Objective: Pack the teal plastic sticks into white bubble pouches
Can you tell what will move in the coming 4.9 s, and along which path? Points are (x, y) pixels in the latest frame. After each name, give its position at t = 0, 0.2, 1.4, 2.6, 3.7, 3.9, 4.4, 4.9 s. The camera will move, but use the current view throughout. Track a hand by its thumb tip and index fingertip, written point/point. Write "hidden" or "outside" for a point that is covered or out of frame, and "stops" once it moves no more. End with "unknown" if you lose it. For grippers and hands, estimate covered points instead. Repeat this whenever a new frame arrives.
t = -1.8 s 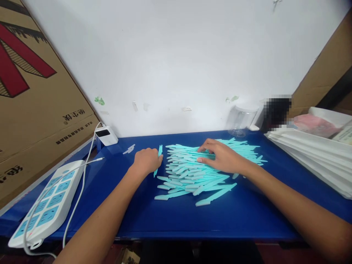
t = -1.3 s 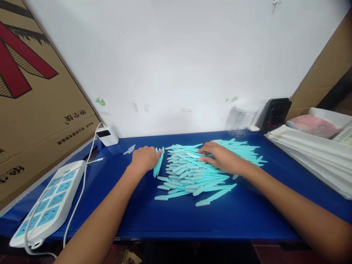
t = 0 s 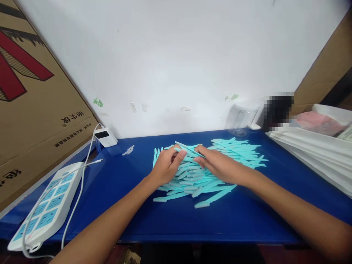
bunch of teal plastic sticks: (190, 151) (188, 152) (187, 154) (202, 141) (189, 152) (191, 153) (160, 143) (148, 158)
left hand: (185, 152)/(177, 162) (182, 149)/(177, 158) (176, 142)/(167, 160) (136, 144)/(127, 153) (193, 148)/(196, 157) (194, 148)/(196, 155) (164, 141)/(162, 149) (153, 157)/(148, 165)
right hand: (196, 161)/(200, 162) (194, 160)/(200, 166) (189, 161)/(203, 169) (202, 143)/(215, 153) (191, 155)/(193, 166) (191, 156)/(195, 172) (199, 145)/(197, 157) (203, 140)/(200, 152)

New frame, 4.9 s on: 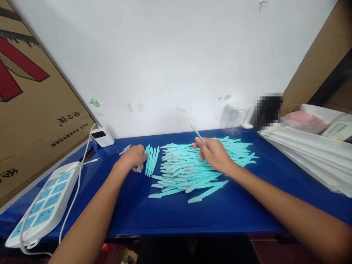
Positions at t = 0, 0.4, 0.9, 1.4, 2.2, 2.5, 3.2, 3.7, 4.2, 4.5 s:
teal plastic stick: (201, 138) (200, 138) (199, 138) (185, 150) (199, 141) (196, 141) (188, 146) (141, 161) (145, 162) hidden
left hand: (149, 156)/(144, 163) (149, 155)/(142, 163) (151, 150)/(141, 159) (179, 150)/(179, 147) (134, 141)/(129, 144) (148, 136)/(145, 140) (182, 153)/(179, 158) (142, 159)/(138, 163) (146, 154)/(141, 160) (164, 143)/(161, 145)
right hand: (196, 139)/(194, 151) (195, 139)/(194, 150) (195, 140)/(194, 151) (187, 155)/(192, 167) (195, 142)/(196, 154) (193, 142)/(194, 155) (187, 153)/(191, 166) (191, 166)/(193, 158) (192, 155)/(197, 158) (194, 147)/(200, 152)

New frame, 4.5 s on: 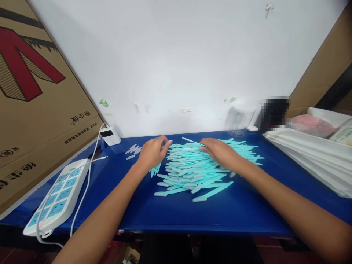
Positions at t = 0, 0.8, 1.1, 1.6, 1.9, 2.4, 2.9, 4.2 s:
bunch of teal plastic sticks: (198, 144) (190, 150) (190, 151) (190, 151) (190, 149) (204, 137) (203, 139) (190, 150)
left hand: (170, 143)/(167, 145) (184, 147)/(176, 162) (182, 145)/(174, 158) (182, 146)/(177, 158) (180, 144)/(175, 157) (149, 124)/(146, 138) (141, 144)/(134, 152) (193, 146)/(188, 158)
right hand: (199, 148)/(205, 152) (194, 154)/(203, 160) (193, 152)/(204, 159) (192, 154)/(207, 161) (193, 148)/(207, 158) (205, 136)/(218, 145) (205, 137)/(214, 146) (192, 152)/(191, 166)

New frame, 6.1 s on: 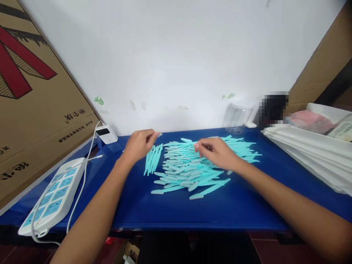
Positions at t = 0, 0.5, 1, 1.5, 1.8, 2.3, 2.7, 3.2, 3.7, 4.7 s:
teal plastic stick: (195, 144) (198, 142) (196, 141) (146, 152) (147, 160) hidden hidden hidden hidden hidden
bunch of teal plastic sticks: hidden hidden hidden hidden hidden hidden hidden hidden (188, 142) (182, 147)
left hand: (159, 136)/(154, 144) (144, 140)/(138, 144) (193, 156)/(190, 162) (147, 153)/(142, 157) (155, 153)/(141, 163) (161, 153)/(147, 155) (159, 143)/(146, 150) (161, 137)/(155, 140) (162, 137)/(158, 141) (172, 142)/(168, 152)
right hand: (194, 146)/(198, 156) (196, 143)/(198, 151) (191, 148)/(191, 155) (192, 145)/(191, 148) (192, 145)/(192, 149) (194, 144)/(194, 148) (196, 149)/(189, 139) (185, 146)/(185, 147) (193, 140)/(195, 144) (185, 146)/(190, 153)

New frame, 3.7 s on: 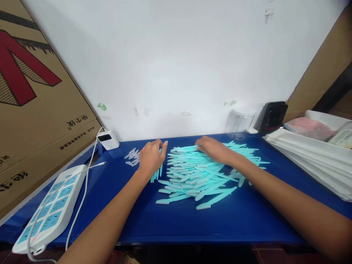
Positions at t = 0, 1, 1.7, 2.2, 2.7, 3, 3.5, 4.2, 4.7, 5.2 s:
bunch of teal plastic sticks: (193, 149) (188, 154) (188, 159) (187, 157) (188, 157) (186, 157) (188, 150) (198, 146) (189, 148) (186, 155)
left hand: (167, 143)/(162, 148) (178, 149)/(174, 159) (183, 149)/(170, 161) (178, 146)/(177, 160) (179, 146)/(170, 158) (177, 145)/(170, 159) (161, 134)/(158, 149) (140, 146)/(131, 156) (191, 154)/(195, 161) (189, 149)/(199, 154)
right hand: (198, 147)/(199, 150) (191, 154)/(196, 161) (188, 160)/(199, 168) (189, 157)/(179, 151) (189, 156)/(197, 166) (187, 156)/(200, 165) (194, 149)/(205, 159) (200, 146)/(208, 154) (195, 149)/(198, 160) (187, 160)/(190, 172)

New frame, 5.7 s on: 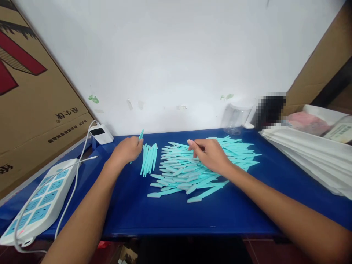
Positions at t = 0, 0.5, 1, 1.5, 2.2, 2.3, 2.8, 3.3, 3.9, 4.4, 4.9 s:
bunch of teal plastic sticks: (138, 144) (145, 157) (150, 160) (151, 160) hidden hidden hidden hidden (150, 159) (150, 159) hidden
bunch of teal plastic sticks: hidden hidden hidden hidden hidden (192, 145) (185, 146) (182, 149) (193, 141) (193, 142) (182, 152)
left hand: (146, 140)/(143, 150) (149, 148)/(142, 156) (154, 148)/(146, 152) (153, 146)/(144, 152) (165, 143)/(160, 144) (167, 142)/(162, 145) (168, 139)/(168, 152) (177, 146)/(169, 157) (146, 125)/(143, 140) (133, 143)/(125, 150) (179, 148)/(179, 149)
right hand: (189, 143)/(192, 156) (189, 144)/(192, 155) (191, 154)/(190, 145) (188, 158)/(186, 152) (192, 149)/(197, 153) (193, 146)/(197, 150) (190, 146)/(196, 153) (182, 152)/(195, 156) (190, 140)/(204, 148) (188, 143)/(203, 150) (182, 158)/(199, 162)

